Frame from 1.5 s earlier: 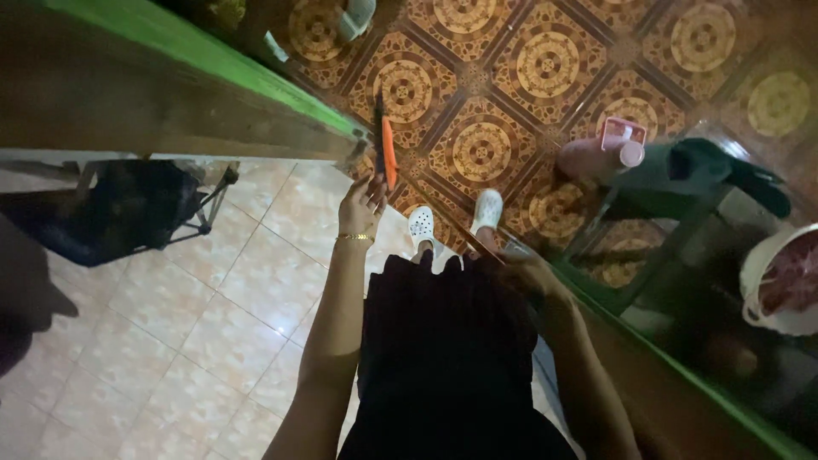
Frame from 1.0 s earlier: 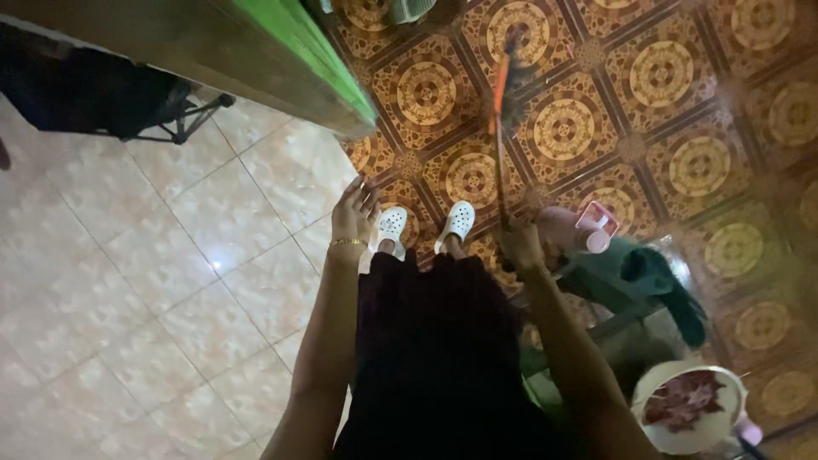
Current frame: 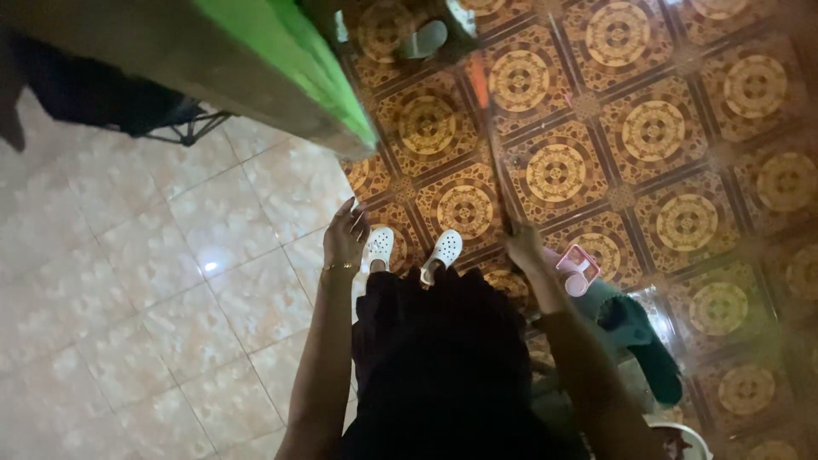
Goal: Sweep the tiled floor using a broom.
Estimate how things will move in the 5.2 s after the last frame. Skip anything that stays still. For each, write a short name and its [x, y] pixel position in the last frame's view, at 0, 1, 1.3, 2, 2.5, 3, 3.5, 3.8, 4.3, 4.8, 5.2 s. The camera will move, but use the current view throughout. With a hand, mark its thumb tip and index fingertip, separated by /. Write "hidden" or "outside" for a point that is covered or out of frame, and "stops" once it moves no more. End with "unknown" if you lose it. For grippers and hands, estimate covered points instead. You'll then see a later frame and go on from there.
broom with orange head and black bristles: [488, 121] [500, 153] [400, 193] [469, 150] [255, 283] [261, 291] [362, 226] [252, 276] [126, 373] [96, 377] [56, 378]
left hand: [345, 211]/[351, 199] [363, 216]/[366, 203] [372, 201]/[378, 190] [290, 270]/[297, 255] [216, 335]/[218, 318] [205, 355]/[206, 338] [200, 356]/[202, 339] [184, 358]/[184, 341] [151, 426]/[148, 413] [128, 459]/[128, 456] [64, 458]/[70, 455]
right hand: [495, 235]/[503, 226] [504, 262]/[502, 262] [469, 266]/[459, 266] [443, 224]/[442, 232] [324, 332]/[322, 333] [334, 311]/[339, 309] [385, 281]/[388, 281] [318, 302]/[323, 309] [207, 359]/[214, 358] [153, 349]/[158, 348] [101, 344]/[105, 341]

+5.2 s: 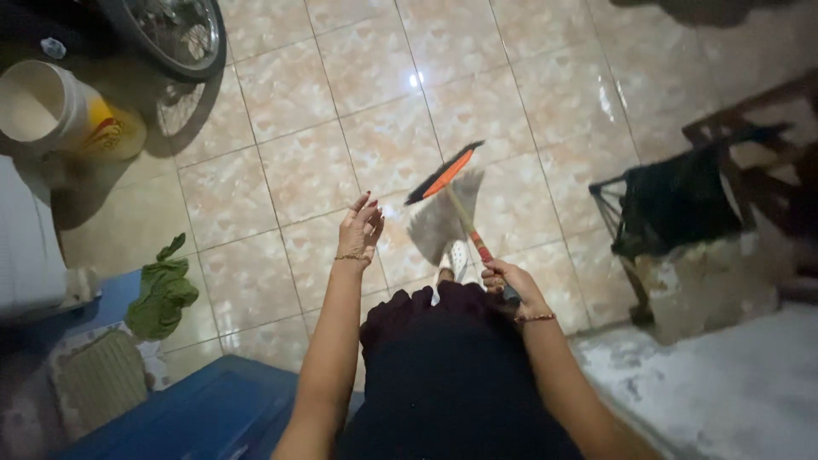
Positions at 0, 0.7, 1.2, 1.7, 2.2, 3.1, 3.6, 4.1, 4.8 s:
broom with orange head and black bristles: [452, 194] [414, 69] outside outside outside outside outside outside outside
left hand: [372, 207]/[366, 196] [349, 143]/[342, 135] [268, 45]/[262, 40] outside outside outside outside outside outside
right hand: [488, 262]/[489, 264] [460, 122]/[464, 126] [392, 34]/[396, 40] outside outside outside outside outside outside

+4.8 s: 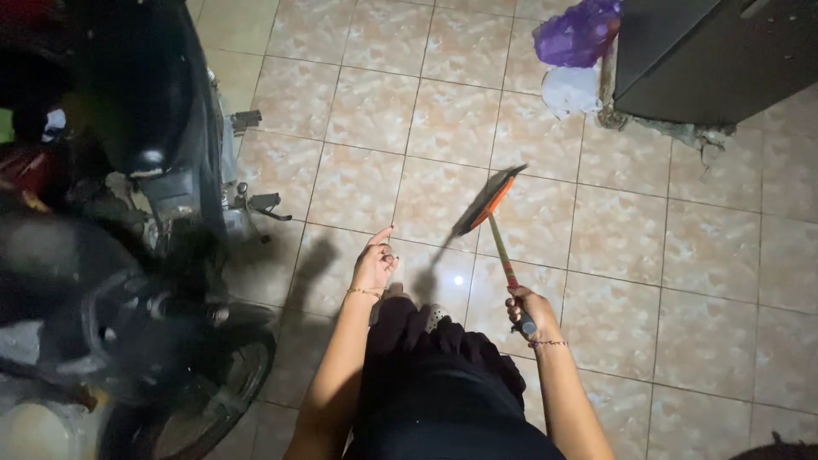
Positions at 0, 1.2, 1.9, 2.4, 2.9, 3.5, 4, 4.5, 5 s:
broom with orange head and black bristles: [492, 221] [524, 161] [532, 342] [535, 168] [502, 288] [553, 314] [520, 224] [496, 389] [561, 246]
left hand: [384, 248]/[389, 230] [441, 56]/[446, 60] [494, 98]/[503, 100] [527, 145]/[535, 148] [514, 164]/[523, 167] [530, 211]/[541, 213] [526, 212]/[537, 214] [513, 208]/[523, 208] [492, 150]/[502, 150]
right hand: [512, 290]/[511, 291] [515, 215]/[513, 216] [487, 317]/[479, 320] [484, 240]/[484, 236] [463, 351]/[458, 349] [483, 324]/[481, 322] [481, 283]/[481, 277] [468, 391]/[464, 390] [481, 257]/[478, 258]

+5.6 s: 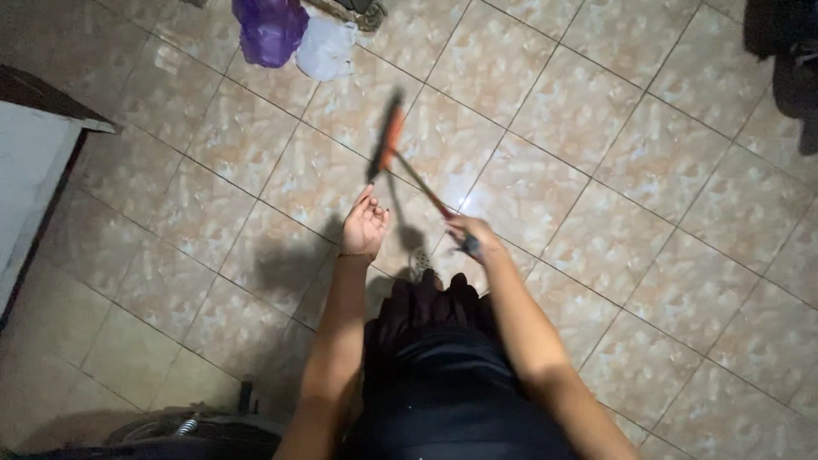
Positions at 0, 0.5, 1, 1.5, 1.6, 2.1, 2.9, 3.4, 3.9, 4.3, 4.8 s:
broom with orange head and black bristles: [401, 160] [593, 261] [486, 97] [393, 8] [422, 23] [591, 107] outside [581, 43] [611, 13] [520, 16] [575, 198]
left hand: [364, 200]/[367, 185] [343, 184]/[348, 171] [341, 160]/[347, 151] [341, 60]/[345, 54] [348, 48]/[355, 47] outside outside outside outside outside outside
right hand: [449, 220]/[447, 218] [569, 275]/[573, 277] [507, 184]/[504, 178] [424, 65]/[422, 68] [455, 73]/[457, 78] [572, 134]/[569, 140] outside [558, 80]/[552, 86] [526, 65]/[529, 68] [467, 93]/[467, 96] [513, 198]/[510, 199]

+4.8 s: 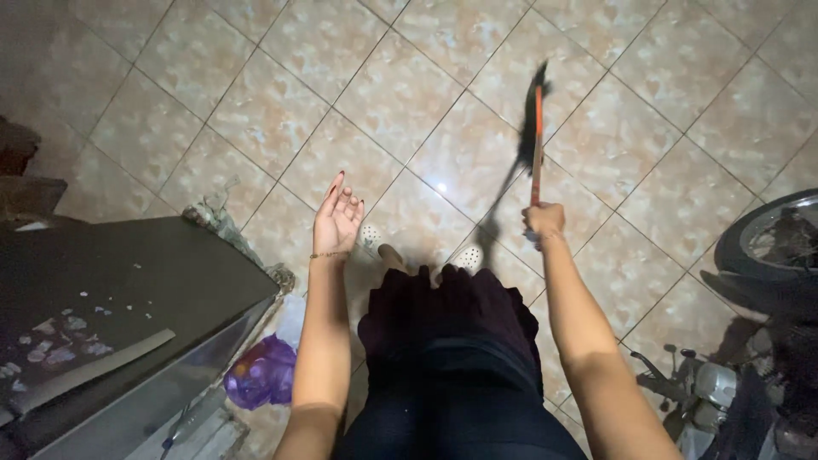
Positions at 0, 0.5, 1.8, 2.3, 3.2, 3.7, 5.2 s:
broom with orange head and black bristles: [537, 151] [469, 158] [683, 331] [563, 272] [679, 358] [618, 285] outside
left hand: [335, 189]/[340, 173] [395, 172]/[399, 158] [550, 160]/[561, 150] [532, 167]/[540, 156] [583, 189]/[592, 183] [614, 184]/[622, 178] [719, 120]/[722, 114]
right hand: [524, 212]/[523, 214] [534, 236]/[528, 233] [609, 344]/[606, 342] [548, 283]/[540, 283] [592, 395]/[589, 395] [568, 318]/[568, 321] [757, 261]/[752, 258]

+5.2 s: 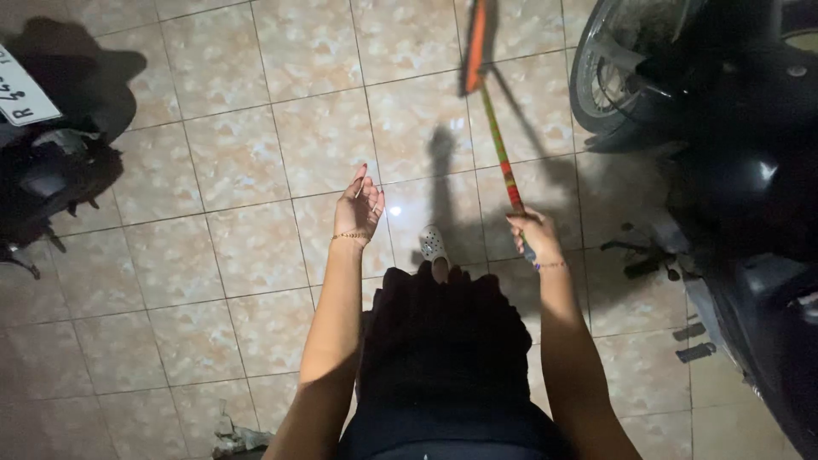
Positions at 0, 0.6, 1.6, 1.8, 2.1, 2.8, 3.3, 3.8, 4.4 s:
broom with orange head and black bristles: [486, 97] [412, 159] [483, 76] [429, 24] [337, 3] [376, 211] [354, 103] [365, 214] [386, 59]
left hand: [359, 179]/[363, 165] [306, 194]/[306, 179] [312, 176]/[304, 162] [317, 192]/[307, 181] [327, 213]/[315, 203] [339, 238]/[329, 231] [345, 246]/[333, 238] [337, 237]/[326, 230] [346, 248]/[335, 241]
right hand: [509, 218]/[508, 211] [454, 207]/[457, 209] [497, 89]/[504, 85] [467, 55]/[469, 58] [423, 89]/[426, 91] [429, 169]/[432, 166] [420, 148]/[426, 148] [420, 183]/[424, 183] [429, 109]/[434, 109]

